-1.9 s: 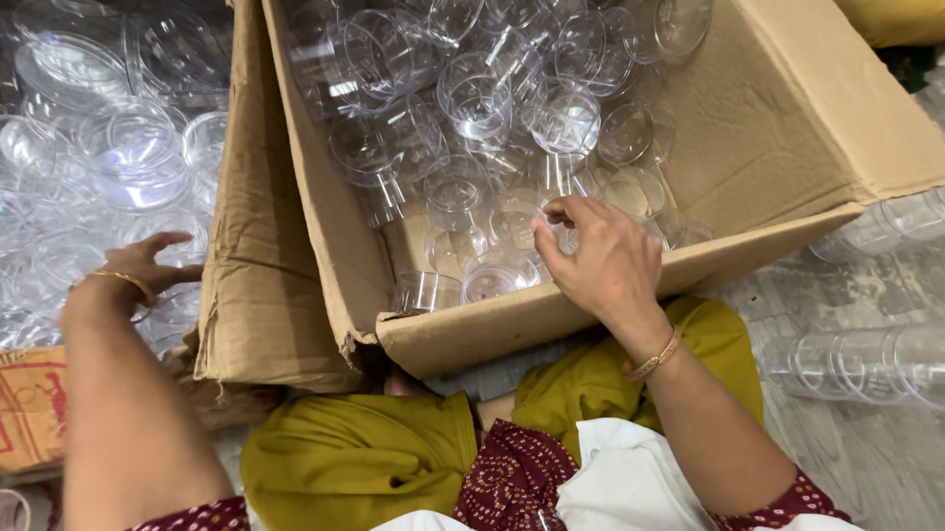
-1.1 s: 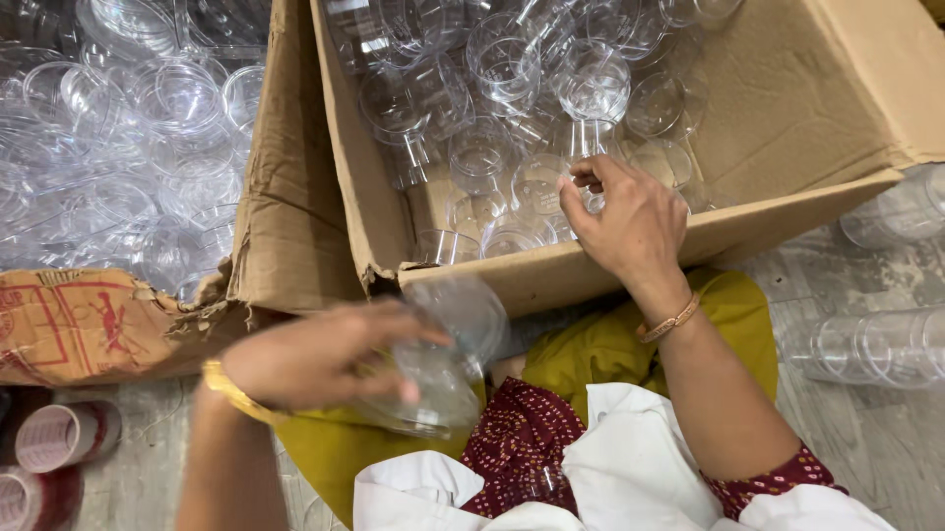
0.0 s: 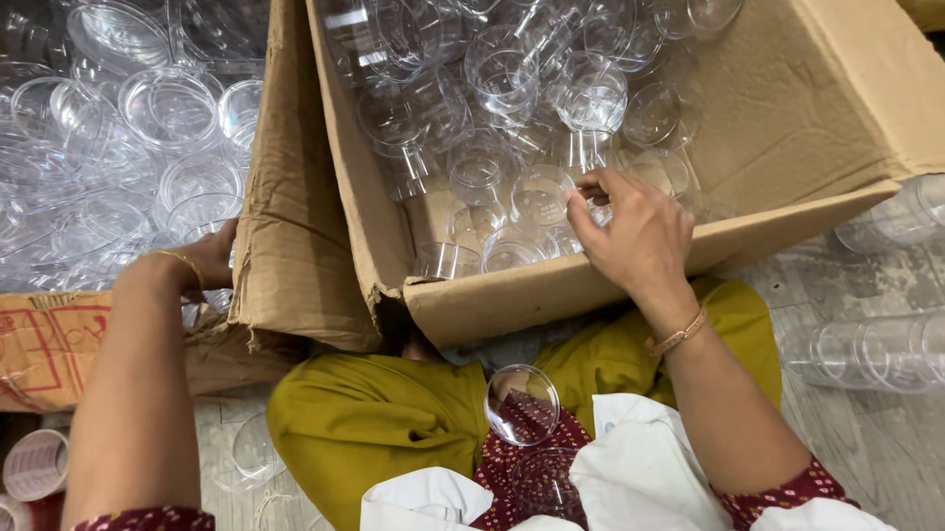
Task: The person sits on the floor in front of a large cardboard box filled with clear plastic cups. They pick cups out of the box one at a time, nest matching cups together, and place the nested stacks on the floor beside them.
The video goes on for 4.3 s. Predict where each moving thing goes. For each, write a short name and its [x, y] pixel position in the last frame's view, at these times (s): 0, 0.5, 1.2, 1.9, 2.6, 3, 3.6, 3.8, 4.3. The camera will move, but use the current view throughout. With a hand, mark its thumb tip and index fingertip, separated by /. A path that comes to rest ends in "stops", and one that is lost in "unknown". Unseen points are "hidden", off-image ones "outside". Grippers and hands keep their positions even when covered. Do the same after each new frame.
clear round plastic lid: [204, 224] [201, 202] [594, 378] stops
clear round plastic lid: hidden hidden hidden hidden [108, 243] [99, 237] [107, 173] [290, 220] [570, 386]
left hand: [276, 279]/[260, 213] [238, 227]/[216, 181] [286, 209]/[275, 156] [188, 233]/[66, 192] [158, 239]/[44, 234] [186, 260]/[59, 250] [173, 185]/[145, 171] [259, 245]/[246, 216] [236, 172]/[234, 169]

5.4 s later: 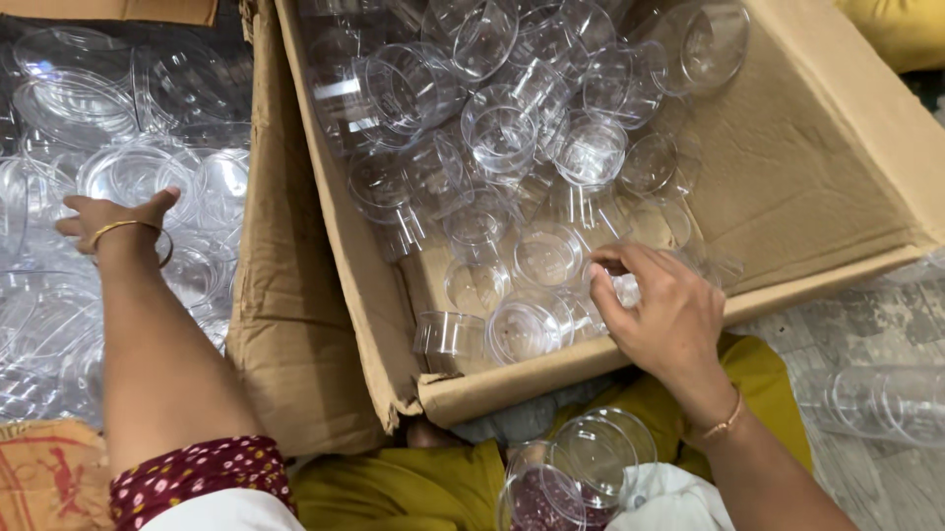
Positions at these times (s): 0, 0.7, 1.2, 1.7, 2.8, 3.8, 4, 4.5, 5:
bunch of clear plastic lids: hidden [232, 161] [236, 174] [224, 179] [416, 437] [546, 515] [546, 515] [546, 515] hidden
clear round plastic lid: hidden hidden hidden hidden [165, 340] [195, 267] [184, 269] [198, 260] [540, 517]
left hand: [184, 179]/[42, 186] [179, 156]/[179, 159] [261, 181]/[189, 163] [247, 171]/[210, 160] [364, 443]/[397, 370] [237, 253]/[127, 225] [215, 254]/[136, 232] [216, 247]/[186, 234] outside/[547, 463]
right hand: [595, 269]/[598, 256] [593, 264]/[600, 254] [595, 264]/[600, 254] [595, 261]/[602, 251] stops

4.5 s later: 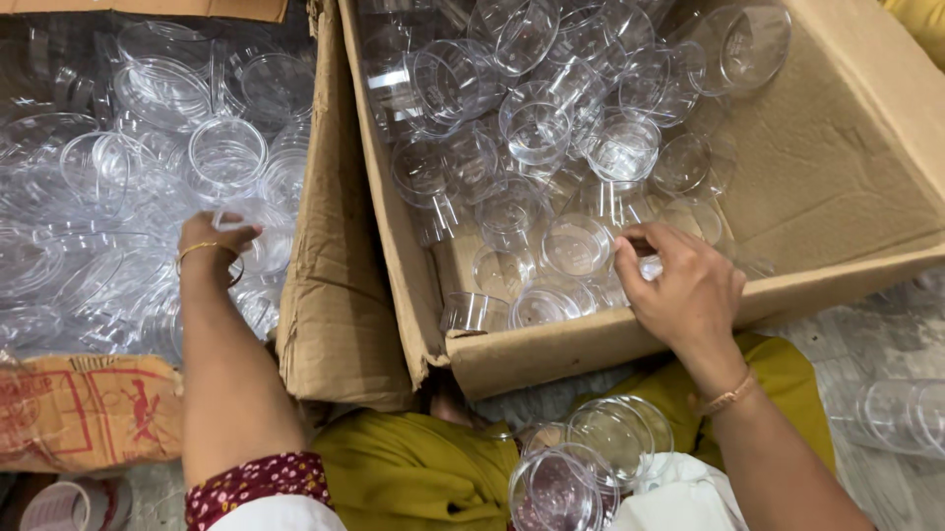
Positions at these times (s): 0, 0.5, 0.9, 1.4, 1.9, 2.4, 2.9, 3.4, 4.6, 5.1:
clear round plastic lid: [251, 236] [554, 491] [573, 482] [573, 482] [573, 482] hidden hidden hidden hidden hidden
bunch of clear plastic lids: hidden hidden [286, 187] [292, 195] [281, 170] [564, 472] stops
clear round plastic lid: hidden hidden hidden hidden hidden hidden hidden hidden [310, 130] [226, 196]
left hand: [269, 224]/[243, 211] [536, 497]/[563, 424] [264, 183]/[276, 210] [275, 166]/[275, 223] [267, 165]/[270, 180] [541, 482]/[573, 381] [308, 201]/[295, 152] [302, 180]/[284, 135] [326, 189]/[333, 149] [270, 217]/[248, 193]
right hand: [620, 242]/[628, 235] [618, 244]/[626, 237] [619, 249]/[629, 240] [619, 250]/[626, 244] [624, 244]/[631, 236] [617, 237]/[626, 230] [623, 242]/[628, 236] [642, 256]/[647, 250] [640, 248]/[646, 251] [631, 241]/[639, 239]

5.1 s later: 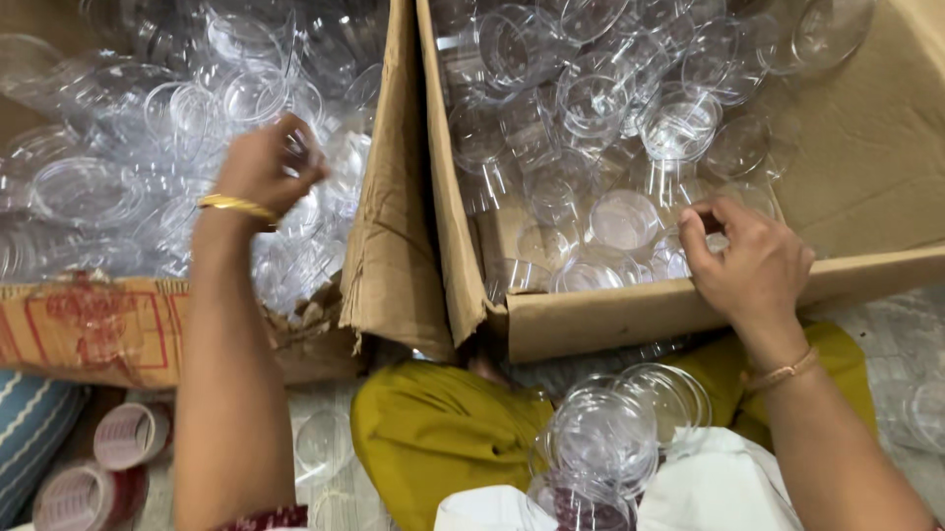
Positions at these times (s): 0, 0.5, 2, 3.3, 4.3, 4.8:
clear round plastic lid: [300, 145] [579, 370] [608, 396] hidden hidden hidden
clear round plastic lid: hidden hidden [462, 290] [570, 478] hidden hidden
clear round plastic lid: hidden hidden [349, 167] [365, 198] [545, 433] [545, 433]
left hand: [331, 172]/[313, 147] [404, 247]/[425, 205] [455, 263]/[457, 204] [355, 212]/[344, 170] [334, 265]/[318, 206] [333, 265]/[331, 217]

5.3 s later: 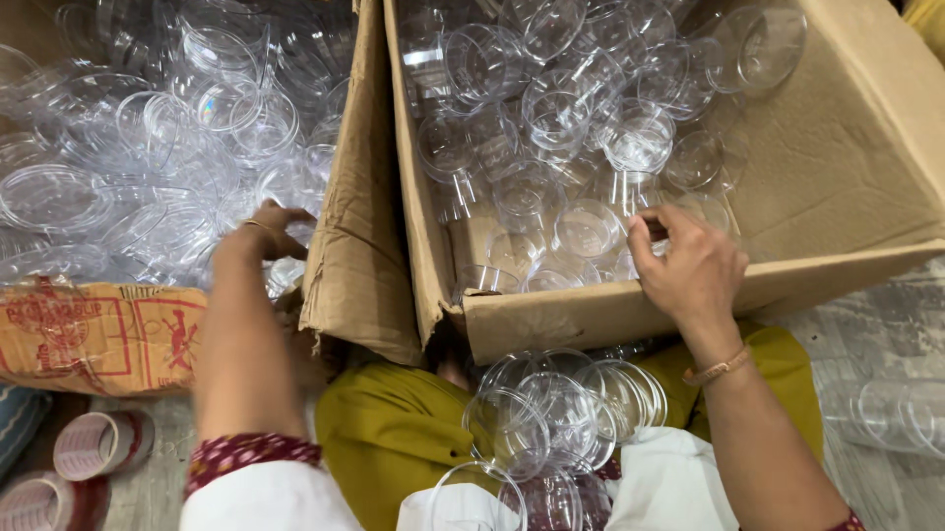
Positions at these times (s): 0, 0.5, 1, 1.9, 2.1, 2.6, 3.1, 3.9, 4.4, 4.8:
bunch of clear plastic lids: [288, 199] [361, 219] [497, 435] [497, 435] [497, 435] [497, 435] hidden hidden hidden hidden
bunch of clear plastic lids: hidden hidden hidden [180, 240] [182, 238] [247, 164] [546, 387] [576, 424] stops
clear plastic cup: hidden hidden hidden hidden hidden hidden [559, 115] [559, 115] [555, 113] [588, 128]
left hand: [314, 264]/[322, 218] [335, 297]/[396, 246] [279, 225]/[259, 193] [254, 268]/[226, 261] [240, 254]/[220, 249] [253, 186]/[241, 120] [532, 354]/[577, 300] [504, 184]/[498, 176] [465, 136]/[471, 187] [497, 145]/[469, 138]
right hand: [634, 222]/[643, 221] [632, 218]/[640, 214] [632, 220]/[638, 215] [636, 223]/[641, 219] [632, 221]/[641, 217] [625, 219]/[633, 216] [621, 216]/[628, 214] [574, 211]/[576, 177] [568, 133]/[557, 126] [577, 178]/[572, 182]

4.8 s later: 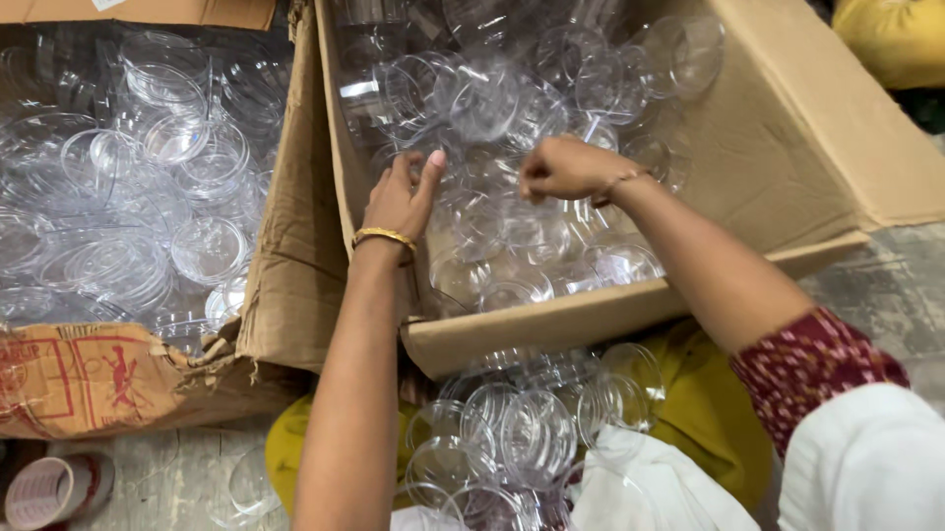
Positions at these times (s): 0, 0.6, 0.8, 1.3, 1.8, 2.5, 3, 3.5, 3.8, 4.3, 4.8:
clear plastic cup: [440, 174] [490, 184] [444, 182] [474, 190] [496, 219] [508, 236] [511, 235] [519, 237] [596, 233] outside outside
clear plastic cup: [534, 140] [551, 172] [593, 221] [600, 219] hidden hidden hidden hidden hidden hidden hidden
clear round plastic lid: hidden hidden hidden [580, 381] [536, 219] [553, 239] [552, 239] [559, 242] [647, 242] outside outside
left hand: [442, 162]/[418, 156] [472, 164]/[457, 140] [418, 153]/[414, 149] [413, 164]/[440, 147] [460, 188]/[489, 170] [493, 200]/[494, 181] [499, 204]/[498, 181] [512, 221]/[506, 176] [476, 198]/[479, 159] [479, 212]/[476, 181] [476, 211]/[481, 188]
right hand: [527, 189]/[524, 193] [583, 202]/[574, 200] [676, 266]/[661, 263] [581, 381]/[574, 358] [541, 251]/[559, 182] [533, 296]/[555, 177] [533, 299]/[550, 182] [528, 301]/[545, 185] [596, 295]/[688, 171] outside outside

